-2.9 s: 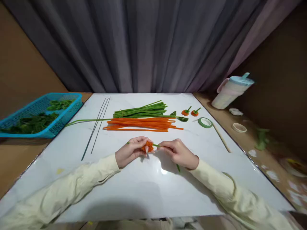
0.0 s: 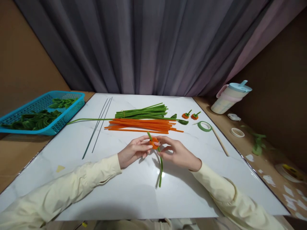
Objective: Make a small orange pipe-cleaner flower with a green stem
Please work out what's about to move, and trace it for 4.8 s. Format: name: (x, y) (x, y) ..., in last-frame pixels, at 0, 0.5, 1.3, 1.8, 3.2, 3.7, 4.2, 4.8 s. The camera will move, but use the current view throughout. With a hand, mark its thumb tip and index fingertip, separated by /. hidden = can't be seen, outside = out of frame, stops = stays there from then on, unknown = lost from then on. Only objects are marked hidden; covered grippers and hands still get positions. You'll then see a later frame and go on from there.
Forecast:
orange pipe-cleaner flower with green stem: (154, 143) (155, 149) (154, 150) (153, 146) (152, 156) (151, 155) stops
left hand: (153, 147)/(156, 138) (154, 149)/(155, 141) (155, 148)/(157, 143) (153, 144)/(155, 141) (152, 151)/(156, 153) (152, 150)/(155, 152) (152, 151)/(154, 154) (150, 147)/(152, 150)
right hand: (158, 152)/(152, 139) (156, 149)/(152, 149) (157, 147)/(152, 146) (158, 145)/(157, 148) (157, 154)/(158, 158) (161, 152)/(153, 153) (156, 157)/(156, 161) (156, 151)/(152, 153)

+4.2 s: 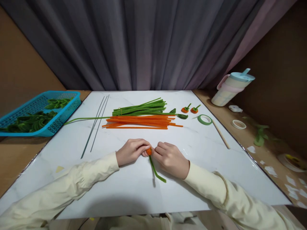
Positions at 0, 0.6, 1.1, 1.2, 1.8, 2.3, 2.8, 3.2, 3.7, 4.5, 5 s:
orange pipe-cleaner flower with green stem: (149, 151) (149, 149) (149, 145) (149, 145) (151, 148) (151, 149) (151, 151) (150, 147) (150, 148) (151, 148) (151, 151)
left hand: (150, 147)/(152, 150) (148, 144)/(151, 146) (144, 146)/(151, 145) (144, 147)/(151, 146) (151, 147)/(151, 142) (151, 147)/(154, 145) (152, 146)/(157, 145) (151, 141)/(154, 142) (151, 141)/(150, 142) (152, 141)/(148, 146) (154, 145)/(149, 148)
right hand: (154, 153)/(155, 158) (154, 148)/(151, 149) (151, 146)/(153, 140) (152, 146)/(152, 140) (153, 151)/(152, 142) (151, 155)/(153, 145) (157, 151)/(153, 152) (156, 147)/(151, 144) (156, 147)/(151, 142) (160, 146)/(157, 152) (155, 149)/(158, 156)

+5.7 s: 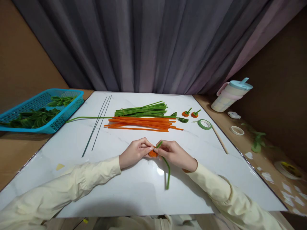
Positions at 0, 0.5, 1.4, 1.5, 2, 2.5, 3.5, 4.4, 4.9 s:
left hand: (156, 148)/(152, 149) (154, 149)/(159, 159) (153, 142)/(158, 150) (154, 144)/(157, 143) (155, 148)/(154, 147) (151, 146)/(155, 145) (151, 150)/(153, 150) (148, 150)/(151, 150) (151, 150)/(154, 144)
right hand: (154, 149)/(157, 154) (158, 155)/(156, 160) (159, 150)/(157, 152) (160, 147)/(158, 149) (157, 148)/(158, 150) (157, 146)/(158, 147) (157, 148)/(155, 151) (159, 150)/(157, 137) (162, 146)/(157, 149)

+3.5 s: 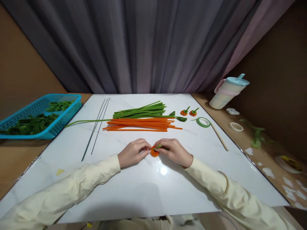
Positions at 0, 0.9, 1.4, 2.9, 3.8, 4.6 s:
orange pipe-cleaner flower with green stem: (155, 151) (154, 150) (153, 151) (154, 155) (154, 155) (154, 158)
wooden stick: (219, 137) (219, 137) (219, 137) (219, 137) hidden (174, 172)
left hand: (150, 151)/(152, 151) (148, 151)/(150, 151) (150, 151)/(153, 144) (155, 151)/(159, 155) (155, 152)/(157, 150) (149, 161)/(149, 157)
right hand: (156, 148)/(155, 152) (158, 151)/(156, 137) (161, 146)/(156, 150) (160, 152)/(156, 155) unknown

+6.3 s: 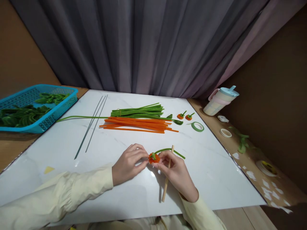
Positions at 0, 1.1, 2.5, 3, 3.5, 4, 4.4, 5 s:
wooden stick: (168, 173) (166, 176) (178, 176) (179, 175) (178, 174) (178, 176) (179, 178) (172, 167)
left hand: (147, 159)/(152, 158) (147, 159)/(151, 159) (153, 158)/(153, 161) (151, 156)/(154, 148) (149, 160)/(155, 155) (149, 162)/(158, 158) stops
right hand: (154, 161)/(158, 160) (155, 160)/(156, 165) (160, 158)/(157, 154) (162, 158)/(159, 154) (161, 160)/(157, 156) (164, 161)/(156, 158) (164, 162)/(156, 156) (159, 165)/(152, 165)

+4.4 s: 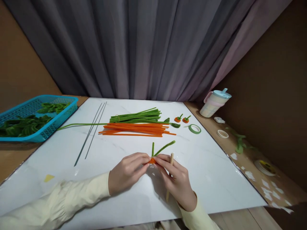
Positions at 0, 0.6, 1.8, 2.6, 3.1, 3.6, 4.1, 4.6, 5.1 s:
orange pipe-cleaner flower with green stem: (153, 160) (152, 160) (148, 161) (147, 163) (146, 165) (145, 166) (144, 167) (142, 167) (144, 170)
wooden stick: (170, 177) (166, 168) hidden (167, 152) (153, 159) (153, 163) (151, 163) (151, 165) (153, 166)
left hand: (147, 165)/(153, 162) (146, 166)/(154, 163) (151, 159)/(152, 159) (148, 159)/(147, 160) (147, 157)/(147, 161) (147, 158)/(146, 164) (147, 158)/(145, 164) (148, 159)/(144, 163) (147, 162)/(145, 166)
right hand: (160, 165)/(152, 159) (156, 168)/(149, 168) (170, 163)/(162, 147) (167, 151)/(164, 156) (159, 161)/(154, 168) (160, 168)/(153, 174) (160, 170)/(152, 176) (154, 170)/(152, 175) (155, 170)/(152, 176)

